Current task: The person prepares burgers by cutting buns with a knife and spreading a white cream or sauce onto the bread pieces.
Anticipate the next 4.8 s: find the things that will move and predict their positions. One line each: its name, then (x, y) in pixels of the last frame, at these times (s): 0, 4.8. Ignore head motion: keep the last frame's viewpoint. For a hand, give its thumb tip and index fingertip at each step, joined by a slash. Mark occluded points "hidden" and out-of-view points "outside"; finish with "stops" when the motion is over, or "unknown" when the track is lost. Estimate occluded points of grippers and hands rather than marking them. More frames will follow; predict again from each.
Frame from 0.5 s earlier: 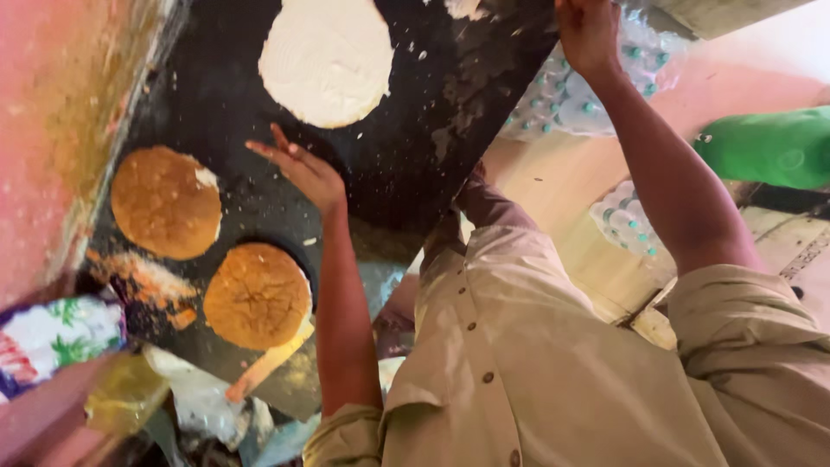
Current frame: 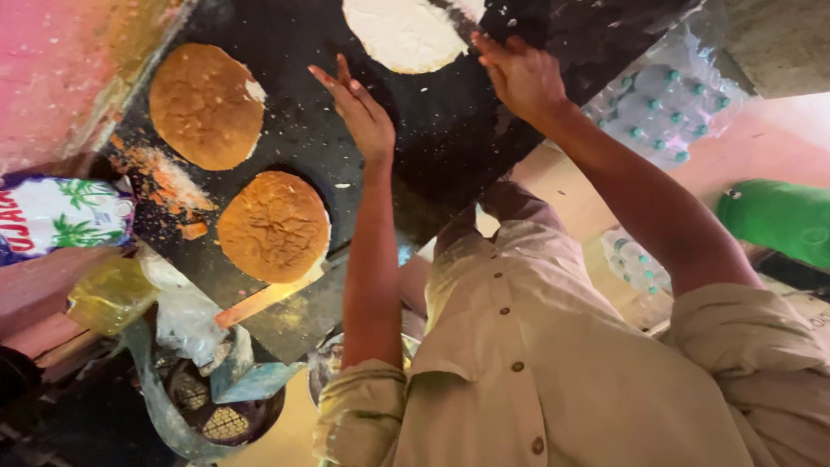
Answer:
round golden bun top: (206, 106) (462, 6)
left hand: (352, 80)/(309, 66) (435, 37)/(409, 5)

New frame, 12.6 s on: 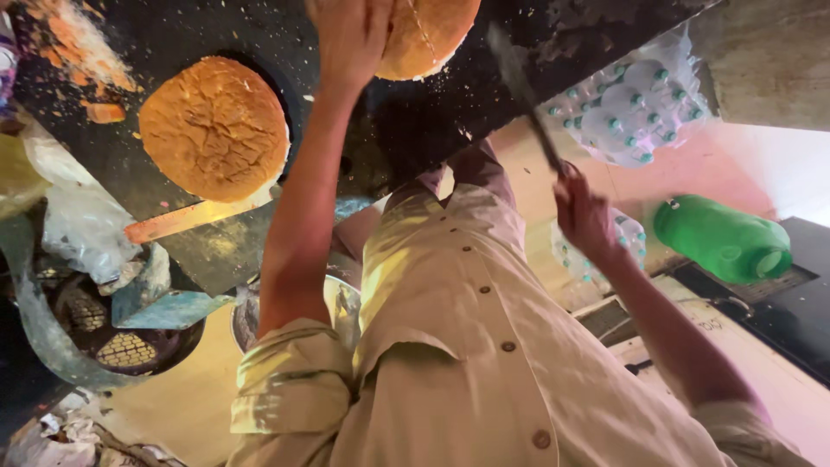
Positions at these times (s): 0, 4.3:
long knife with orange handle: (529, 106) (606, 62)
right hand: (557, 190)/(565, 166) (601, 143)/(601, 134)

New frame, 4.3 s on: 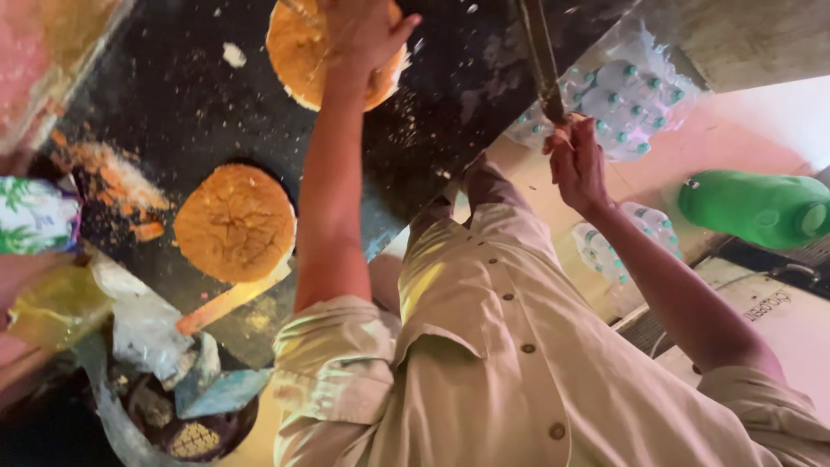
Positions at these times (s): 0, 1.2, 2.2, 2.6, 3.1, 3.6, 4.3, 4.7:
long knife with orange handle: (543, 67) hidden (411, 17) (392, 72) (383, 83) (386, 96) (481, 7) (500, 9)
round golden bun top: (331, 52) (252, 118) stops
quarter wedge of bun: hidden (192, 39) (356, 24) (270, 66) (264, 69) (262, 66) (279, 52) (326, 46)
left hand: (417, 20)/(384, 5) (172, 41)/(169, 31) (316, 25)/(347, 2) (229, 74)/(258, 40) (216, 70)/(243, 38) (217, 71)/(250, 34) (247, 61)/(262, 28) (296, 51)/(317, 24)
right hand: (562, 136)/(560, 128) outside (450, 60)/(437, 41) (436, 80)/(409, 66) (428, 82)/(397, 72) (428, 93)/(395, 91) (520, 50)/(508, 36) unknown

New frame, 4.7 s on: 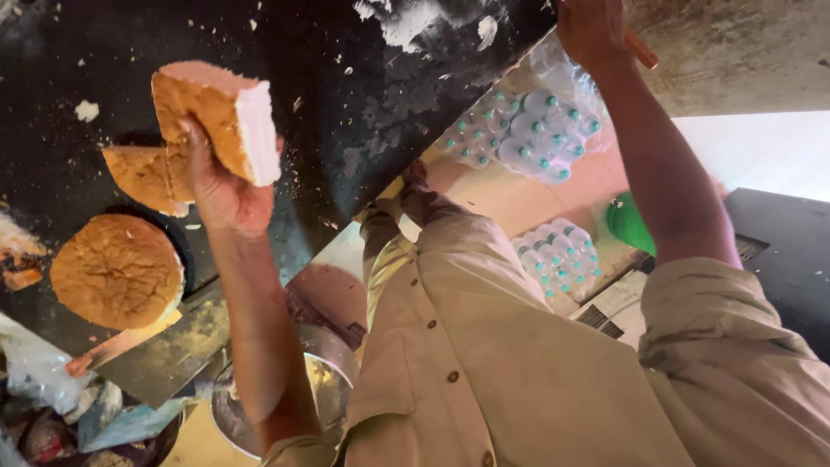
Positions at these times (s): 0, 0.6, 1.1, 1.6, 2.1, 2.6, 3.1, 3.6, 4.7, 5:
long knife with orange handle: (408, 70) (436, 72) (263, 166) (194, 238) (167, 202) (197, 168) (221, 211) (201, 205) (196, 127) (339, 101)
quarter wedge of bun: (220, 119) (243, 130) (209, 172) (162, 208) (172, 215) (185, 214) (184, 200) (193, 203) (217, 184) (176, 174)
left hand: (183, 130)/(209, 96) (176, 140)/(243, 110) (109, 208)/(158, 168) (44, 261)/(99, 208) (63, 258)/(104, 209) (83, 252)/(133, 200) (79, 235)/(130, 187) (89, 234)/(145, 191) (133, 205)/(169, 168) (88, 205)/(131, 169)

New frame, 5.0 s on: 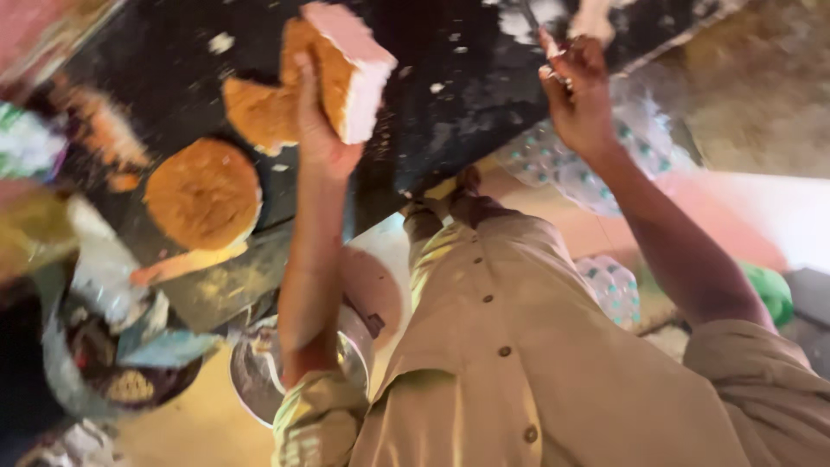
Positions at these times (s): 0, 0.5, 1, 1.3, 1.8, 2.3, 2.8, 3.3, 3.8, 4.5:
long knife with orange handle: (539, 34) (592, 76) (572, 94) (569, 84) (512, 66) (446, 46) (367, 22) (283, 88) (221, 88) (249, 133)
quarter wedge of bun: (344, 71) (361, 51) (165, 37) (144, 4) (117, 21) stops
quarter wedge of bun: (299, 40) (299, 40) (299, 40) (299, 40) (299, 38) outside (228, 13) (20, 56) (2, 90) (50, 81)
left hand: (301, 57)/(342, 38) (347, 49)/(344, 24) (138, 38)/(132, 21) outside (291, 63)/(299, 7) outside (234, 37)/(270, 8) (115, 72)/(128, 44) (89, 73)/(108, 50) (118, 71)/(149, 56)
right hand: (545, 74)/(546, 49) (604, 138)/(599, 103) (580, 136)/(581, 129) (580, 136)/(577, 128) (614, 83)/(617, 76) unknown

